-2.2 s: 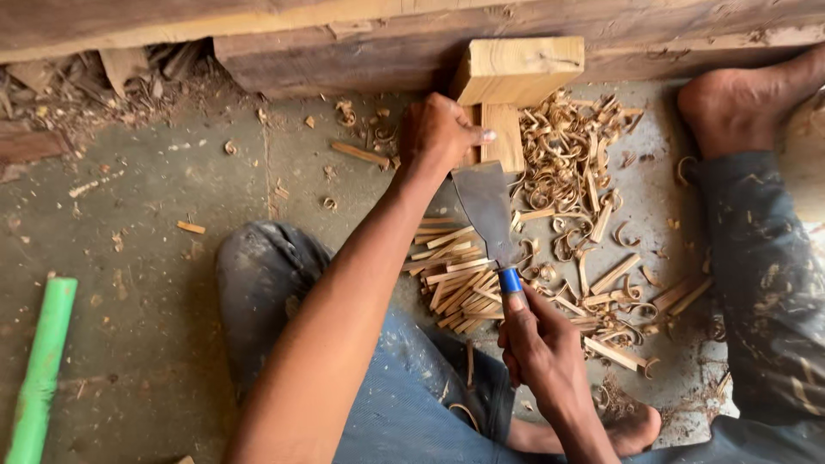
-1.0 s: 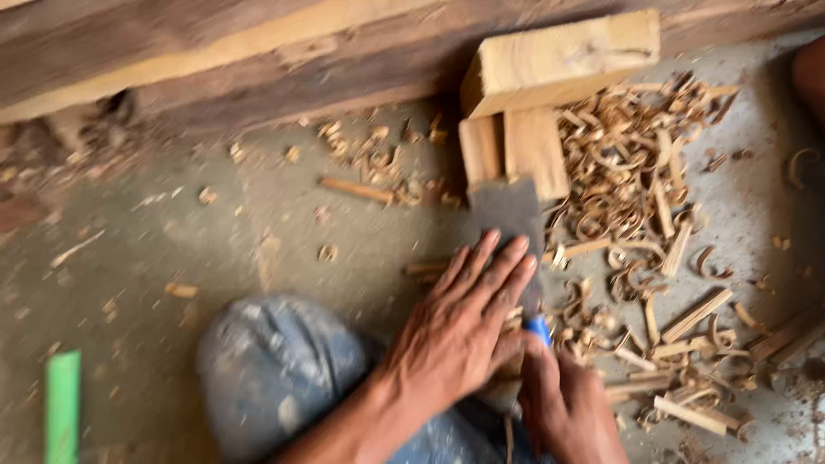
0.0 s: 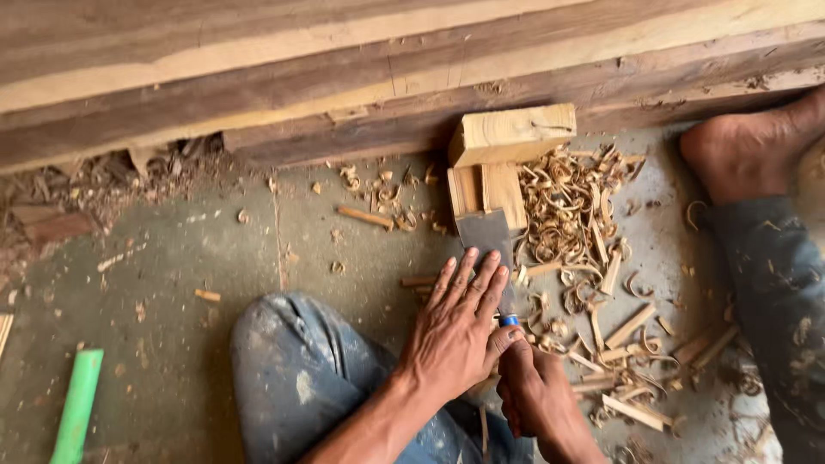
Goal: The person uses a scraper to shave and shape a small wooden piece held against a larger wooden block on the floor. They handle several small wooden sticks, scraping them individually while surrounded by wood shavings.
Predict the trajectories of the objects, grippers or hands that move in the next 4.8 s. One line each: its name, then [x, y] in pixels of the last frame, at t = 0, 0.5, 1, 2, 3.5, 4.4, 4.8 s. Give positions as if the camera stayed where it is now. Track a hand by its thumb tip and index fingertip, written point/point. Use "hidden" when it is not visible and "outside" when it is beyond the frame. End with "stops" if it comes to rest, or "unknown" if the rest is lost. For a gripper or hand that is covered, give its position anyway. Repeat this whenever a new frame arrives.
metal scraper with blue-collared wooden handle: [505, 309] [510, 304] [515, 303] [510, 311] [690, 400] [683, 416] [648, 416]
thin pale wooden stick: [485, 188] [485, 188] [485, 188] hidden [597, 221] outside [614, 457]
left hand: [510, 331]/[491, 271] [513, 334]/[496, 271] [525, 338]/[504, 275] [511, 289]/[498, 251] [565, 229]/[577, 216] [597, 411]/[602, 407] [581, 391]/[585, 396]
right hand: [519, 347]/[512, 396] [526, 336]/[519, 368] [526, 330]/[520, 364] [523, 329]/[520, 382] [701, 424]/[648, 452] [685, 434]/outside outside/[600, 463]

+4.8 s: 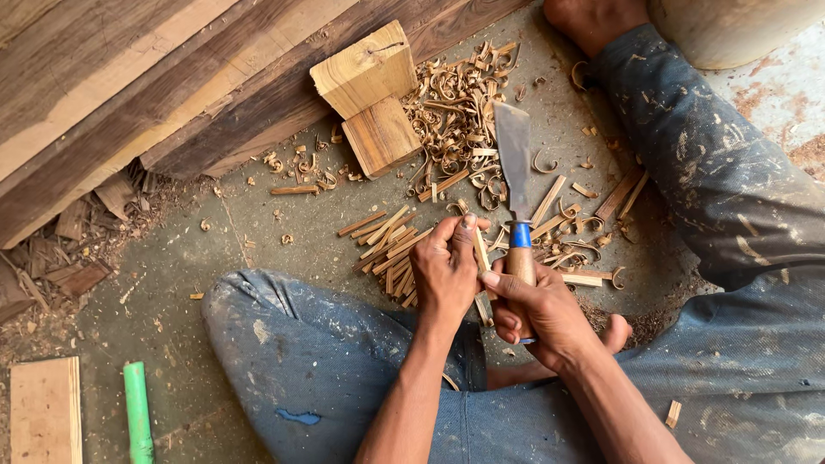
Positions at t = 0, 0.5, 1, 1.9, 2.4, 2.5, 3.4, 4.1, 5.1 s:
metal scraper with blue-collared wooden handle: [520, 219] [538, 212] [526, 213] [553, 207] [553, 207] [553, 209] [550, 208] [548, 202] [543, 210]
thin pale wooden stick: [482, 255] [486, 254] [483, 260] [451, 248] [419, 213] [419, 208] [424, 202] [369, 140] [373, 135]
left hand: [468, 223]/[481, 230] [470, 244]/[486, 230] [462, 249]/[470, 239] [443, 246]/[449, 236] [403, 208]/[418, 210] [406, 201]/[416, 204] [411, 199]/[422, 200] [366, 139]/[362, 136] [373, 138]/[367, 143]
right hand: [490, 278]/[497, 274] [500, 275]/[508, 270] [493, 285]/[499, 272] [530, 247]/[529, 260] [528, 250]/[529, 261] [528, 250]/[528, 262] [525, 250]/[526, 261] [526, 244]/[527, 255] [520, 254]/[526, 263]

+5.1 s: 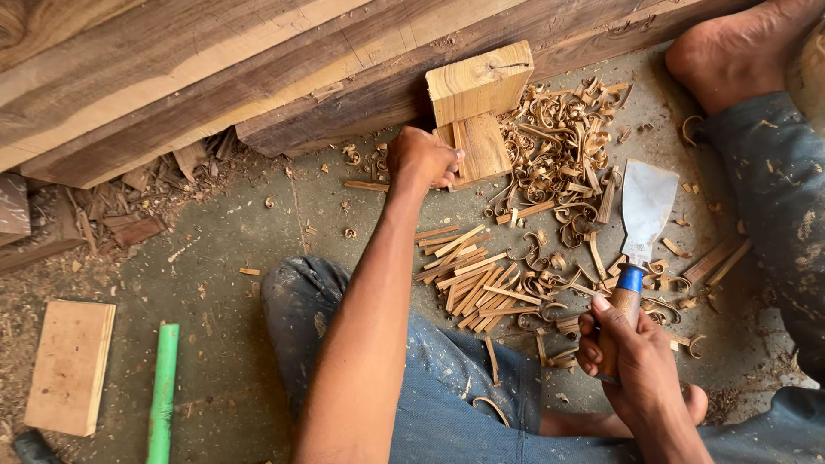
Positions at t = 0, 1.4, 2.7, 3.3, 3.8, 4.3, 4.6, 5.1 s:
metal scraper with blue-collared wooden handle: [633, 263] [563, 283] [491, 262] [492, 211] [546, 258] [532, 280] [503, 254] [491, 241]
thin pale wooden stick: [459, 151] [463, 138] [462, 146] [462, 146] [462, 146] [466, 142] [468, 137] [455, 129]
left hand: [458, 153]/[450, 157] [467, 148]/[452, 158] [468, 205]/[457, 194] [493, 227]/[474, 179] [462, 210]/[457, 201] [472, 137]/[463, 143] [474, 134]/[464, 137] [468, 189]/[463, 167]
right hand: [601, 303]/[602, 313] [559, 326]/[553, 334] [497, 286]/[493, 317] [500, 235]/[496, 281] [551, 278]/[543, 325] [540, 300]/[537, 348] [513, 279]/[508, 320] [506, 261]/[505, 305]

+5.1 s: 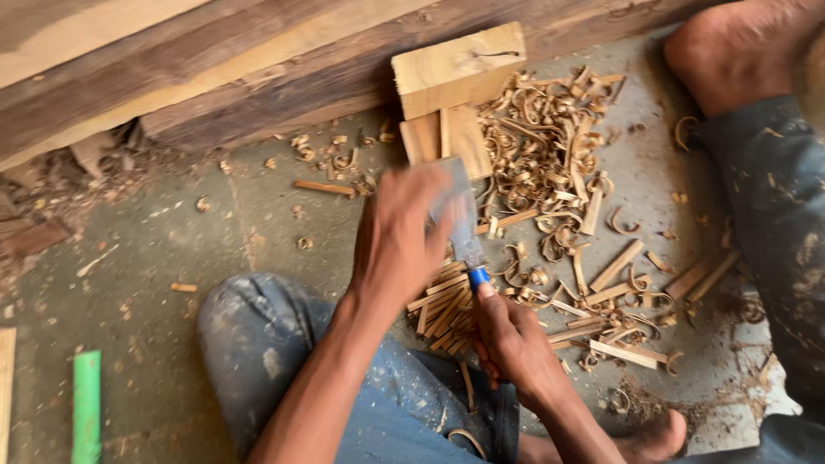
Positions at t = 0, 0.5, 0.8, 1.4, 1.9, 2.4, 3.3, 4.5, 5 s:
metal scraper with blue-collared wooden handle: [474, 263] [477, 238] [513, 225] [603, 310] [513, 311] [502, 294] [544, 315] [478, 263] [497, 257]
thin pale wooden stick: [445, 133] [452, 138] [456, 141] [463, 146] [458, 145] [458, 145] [450, 143] [406, 144] [406, 144]
left hand: [455, 206]/[450, 178] [475, 255]/[465, 193] [463, 178]/[453, 161] [463, 147]/[453, 151] [442, 174]/[439, 168] [443, 226]/[441, 216] [453, 149]/[445, 154] [468, 221]/[460, 201] [490, 263]/[477, 196]
right hand: [491, 289]/[486, 336] [489, 257]/[483, 305] [525, 251]/[509, 293] [612, 336]/[577, 373] [518, 344]/[504, 373] [508, 326]/[493, 361] [547, 345]/[526, 379] [491, 294]/[486, 335] [500, 271]/[496, 325]

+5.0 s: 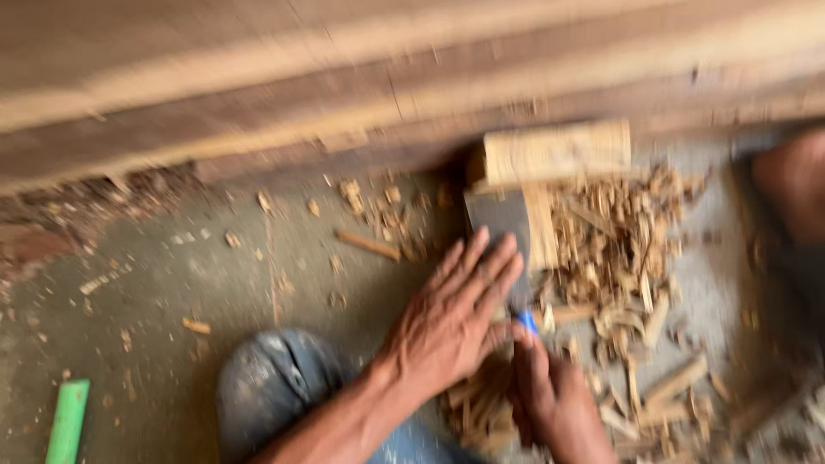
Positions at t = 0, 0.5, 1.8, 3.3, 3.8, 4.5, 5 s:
metal scraper with blue-collared wooden handle: [521, 307] [523, 346] [506, 336] [592, 379] [564, 374] [515, 334] [501, 242]
thin pale wooden stick: [472, 210] [472, 210] [472, 210] [476, 164] [487, 176] [488, 179] [490, 170]
left hand: [520, 321]/[513, 244] [523, 389]/[507, 308] [515, 373]/[498, 291] [484, 184]/[471, 183] [486, 165]/[461, 186] [495, 332]/[512, 294] [487, 240]/[506, 199]
right hand: [524, 323]/[512, 379] [533, 380]/[515, 415] [513, 354]/[503, 403] [604, 402]/[562, 432] [568, 398]/[546, 449] [523, 350]/[518, 416] [507, 248]/[500, 308]

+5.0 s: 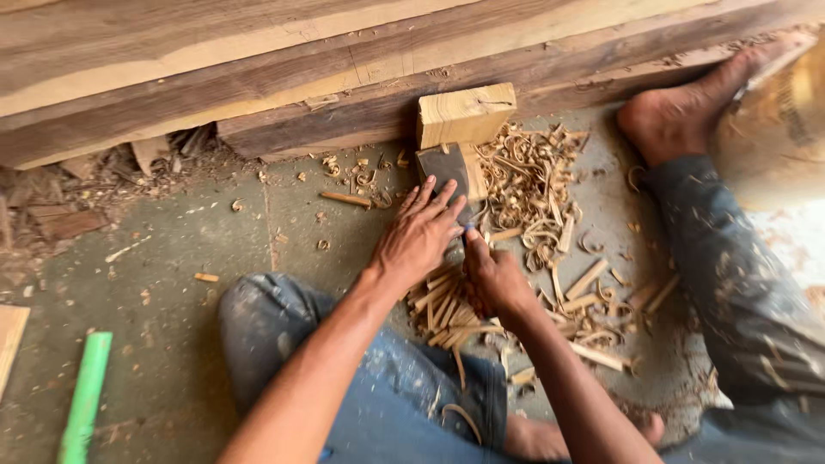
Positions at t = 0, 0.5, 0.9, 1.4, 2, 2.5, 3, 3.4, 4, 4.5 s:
metal scraper with blue-collared wooden handle: [465, 224] [617, 378] [594, 360] [602, 364] [610, 358] [773, 417] outside outside outside outside
thin pale wooden stick: [453, 177] [454, 174] [457, 192] [441, 276] [448, 302] [474, 296] hidden hidden hidden hidden
dark brown wooden sticks: [654, 294] [654, 294] [654, 294] [654, 294] [654, 294] [654, 294] [654, 294] [632, 320] [592, 369] [598, 380]
left hand: [456, 229]/[466, 194] [460, 192]/[449, 184] [457, 203]/[452, 192] [440, 286]/[449, 275] [451, 294]/[449, 278] [456, 289]/[449, 282] [587, 371]/[584, 360] [674, 325]/[674, 287] [593, 369]/[589, 342] [602, 380]/[597, 349]
right hand: [471, 228]/[471, 277] [643, 401]/[577, 414] [606, 379]/[567, 409] [614, 388]/[574, 409] [622, 382]/[583, 403] outside/[712, 462] outside outside outside outside

